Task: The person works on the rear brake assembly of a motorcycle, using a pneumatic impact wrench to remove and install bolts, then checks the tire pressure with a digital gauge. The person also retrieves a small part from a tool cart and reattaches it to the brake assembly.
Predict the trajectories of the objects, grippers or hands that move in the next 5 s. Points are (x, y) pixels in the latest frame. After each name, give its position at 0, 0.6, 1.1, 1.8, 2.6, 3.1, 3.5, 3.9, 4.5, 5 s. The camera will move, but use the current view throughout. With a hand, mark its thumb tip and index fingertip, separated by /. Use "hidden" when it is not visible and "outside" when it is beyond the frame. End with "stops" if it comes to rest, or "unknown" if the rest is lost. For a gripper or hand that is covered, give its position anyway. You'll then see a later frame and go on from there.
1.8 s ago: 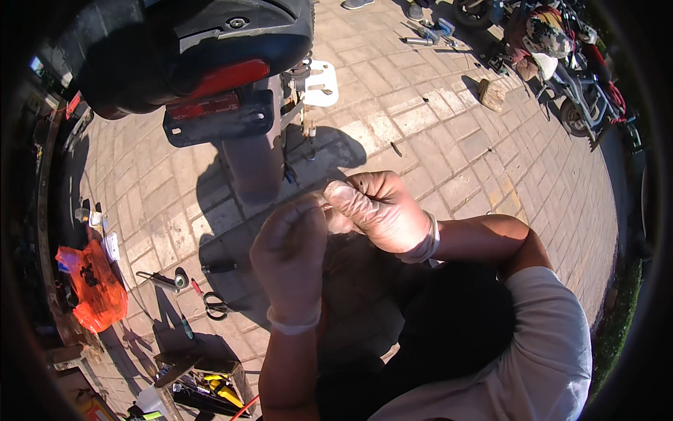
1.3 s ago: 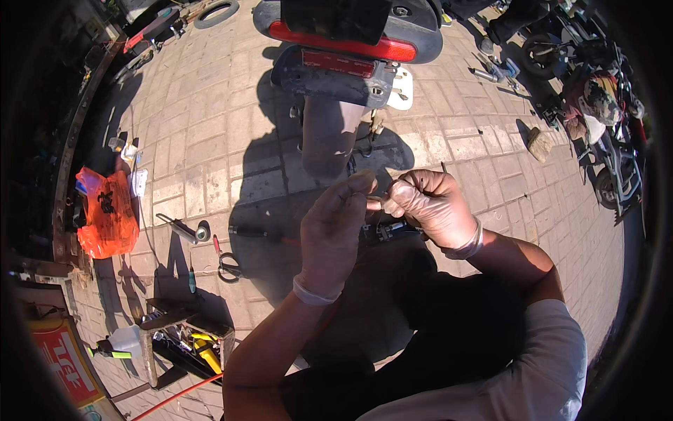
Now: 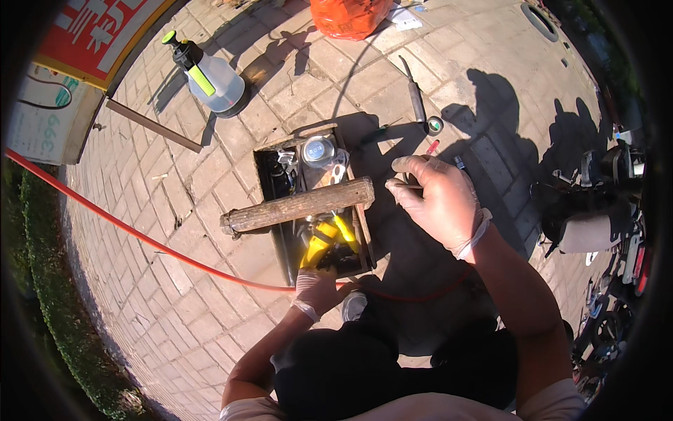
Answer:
thin metal pick tool: (405, 186) (346, 191) (349, 197) (349, 200) (342, 191) (357, 186) (453, 208) hidden hidden hidden
left hand: (347, 285)/(330, 275) (303, 181)/(296, 175) (316, 173)/(296, 166) (301, 177)/(294, 173) (294, 180)/(289, 166) (274, 175)/(272, 173) (263, 184)/(265, 182) (263, 185)/(268, 183) (263, 174)/(267, 160) (267, 170)/(264, 157)
right hand: (398, 185)/(403, 170) (343, 194)/(345, 182) (343, 197)/(343, 182) (341, 202)/(342, 185) (340, 195)/(343, 181) (353, 189)/(354, 176) (453, 200)/(448, 199) (455, 233)/(453, 237) (451, 233)/(449, 236) (449, 235)/(448, 238)

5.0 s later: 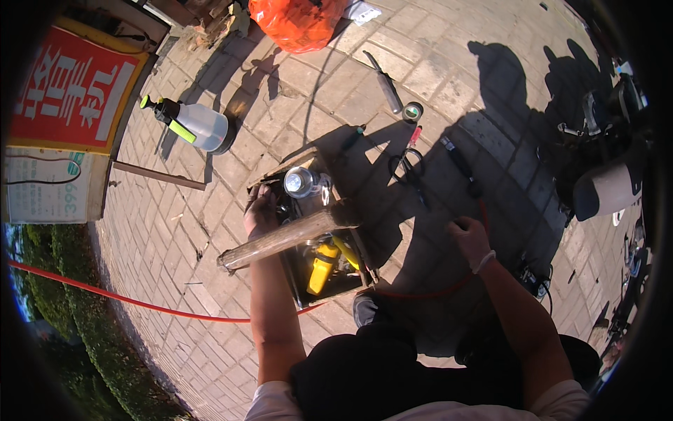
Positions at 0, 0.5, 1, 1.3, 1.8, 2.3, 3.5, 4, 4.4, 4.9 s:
red air hose with black coupler: (460, 161) (460, 161) (460, 161) (460, 161) (460, 161) (460, 161) (460, 161) (460, 161) (464, 164) (533, 219)
red-handled pliers: hidden hidden (504, 277) (504, 269) (546, 253) (549, 250) (530, 280) stops
thin metal pick tool: hidden hidden hidden hidden (534, 239) (534, 234) hidden (455, 233) (435, 225) (450, 212)
left hand: (261, 195)/(258, 183) (254, 184)/(239, 170) (285, 250)/(285, 241) (451, 262)/(460, 249) (530, 241)/(540, 224) (533, 240)/(544, 224) (522, 249)/(517, 254) (458, 212)/(463, 222) (438, 188)/(449, 193) (459, 184)/(467, 177)
right hand: (450, 224)/(451, 226) (440, 236)/(438, 232) (531, 274)/(522, 266) (520, 268)/(510, 261) (548, 262)/(551, 251) (548, 256)/(548, 246) (523, 272)/(512, 269) (511, 274)/(510, 268) (465, 216)/(468, 201) (510, 271)/(496, 276)

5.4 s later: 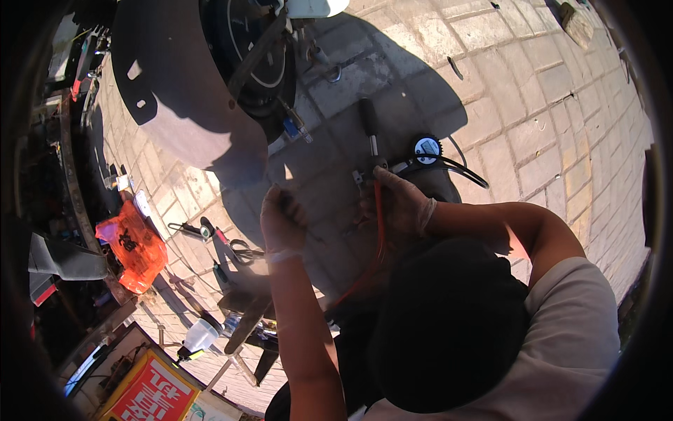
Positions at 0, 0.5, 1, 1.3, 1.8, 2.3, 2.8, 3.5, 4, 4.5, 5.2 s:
red air hose with black coupler: (369, 121) (364, 134) (364, 134) (364, 134) (358, 103) (352, 166) (338, 161) (328, 149) (329, 167) stops
thin metal pick tool: (292, 210) (317, 189) (336, 167) (333, 170) (319, 185) hidden hidden hidden hidden hidden hidden
left hand: (275, 187)/(288, 189) (284, 150)/(292, 154) (284, 121)/(306, 134) (282, 124)/(307, 131) (287, 138)/(314, 138) (279, 126)/(308, 130) (277, 102)/(306, 107) (273, 101)/(298, 111) (292, 111)/(310, 122) (290, 115)/(311, 123) (295, 137)/(276, 113)
right hand: (371, 184)/(361, 200) (294, 140)/(288, 114) (294, 121)/(293, 106) (289, 113)/(285, 104) (351, 116)/(367, 96) (338, 168)/(337, 165) (326, 144)/(323, 155) (317, 126)/(315, 151) (316, 139)/(314, 163) (316, 137)/(312, 161) (314, 126)/(305, 144)

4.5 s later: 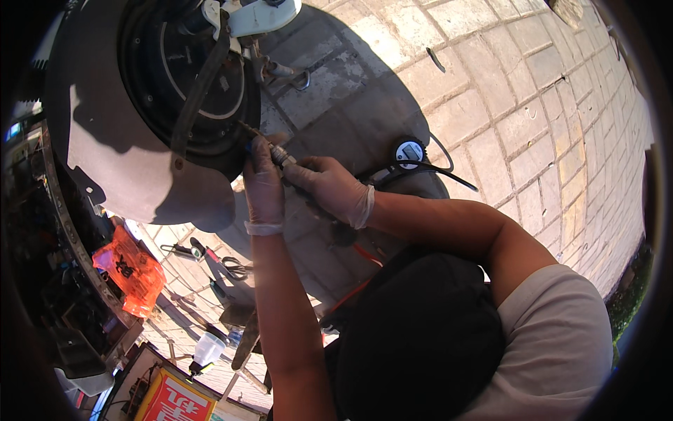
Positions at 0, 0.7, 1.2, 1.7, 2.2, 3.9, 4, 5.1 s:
red air hose with black coupler: (303, 187) (308, 188) (310, 187) (308, 191) (383, 193) (363, 125) stops
metal air chuck with blue lever: (265, 146) (261, 144) (263, 144) (263, 140) (264, 146) (264, 146) (264, 146) (276, 133)
thin metal pick tool: hidden hidden hidden hidden (299, 226) (310, 185) (310, 185) (305, 144)
left hand: (257, 138)/(282, 141) (264, 162)/(241, 138) (262, 153)/(243, 130) (256, 137)/(248, 139) (257, 182)/(287, 165) (287, 173)/(302, 160) (288, 173)/(303, 161) (252, 127)/(281, 121)
right hand: (286, 160)/(287, 183) (283, 148)/(278, 165) (279, 141)/(271, 156) (274, 135)/(267, 161) (339, 123)/(351, 102) (319, 196)/(313, 193) (319, 196)/(313, 193) (310, 140)/(307, 146)

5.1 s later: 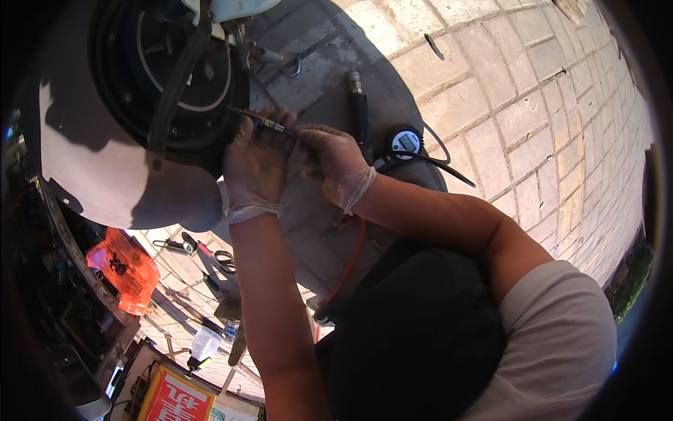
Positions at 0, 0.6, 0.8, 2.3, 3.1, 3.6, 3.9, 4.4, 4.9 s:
metal air chuck with blue lever: (265, 123) (262, 121) (260, 125) (257, 129) (252, 130) (241, 147) (237, 154) (242, 144) (238, 149)
thin metal pick tool: (296, 134) (293, 74) hidden hidden hidden (267, 102) hidden hidden hidden
left hand: (240, 117)/(270, 110) (255, 120)/(265, 111) (256, 122)/(267, 112) (252, 127)/(263, 116) (252, 127)/(265, 115) (243, 154)/(258, 133) (246, 180)/(257, 163) (252, 163)/(262, 158) (254, 164)/(258, 157)
right hand: (302, 130)/(298, 136) (300, 77)/(288, 79) (297, 78)/(274, 90) (305, 71)/(274, 81) (303, 62)/(290, 64) (278, 94)/(272, 106) (241, 154)/(255, 166) (235, 153)/(249, 148) (235, 154)/(248, 156)

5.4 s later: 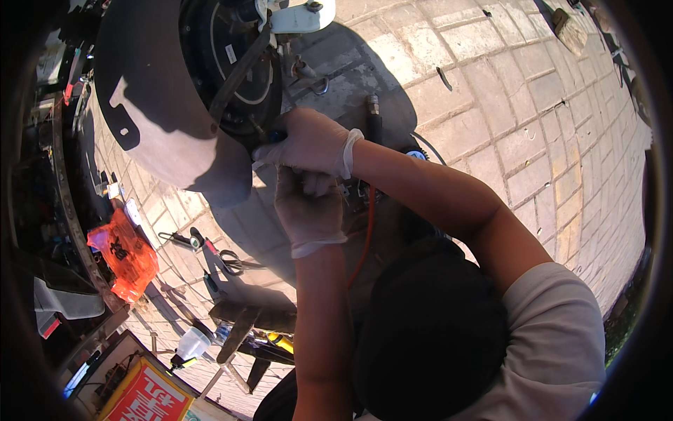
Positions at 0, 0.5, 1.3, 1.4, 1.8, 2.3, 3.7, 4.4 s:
right hand: (262, 148)/(278, 150) (261, 146)/(270, 153) (272, 121)/(274, 137) (280, 119)/(279, 132) (311, 140)/(310, 153) (318, 145)/(318, 157) (312, 157)/(313, 172) (314, 162)/(311, 173)

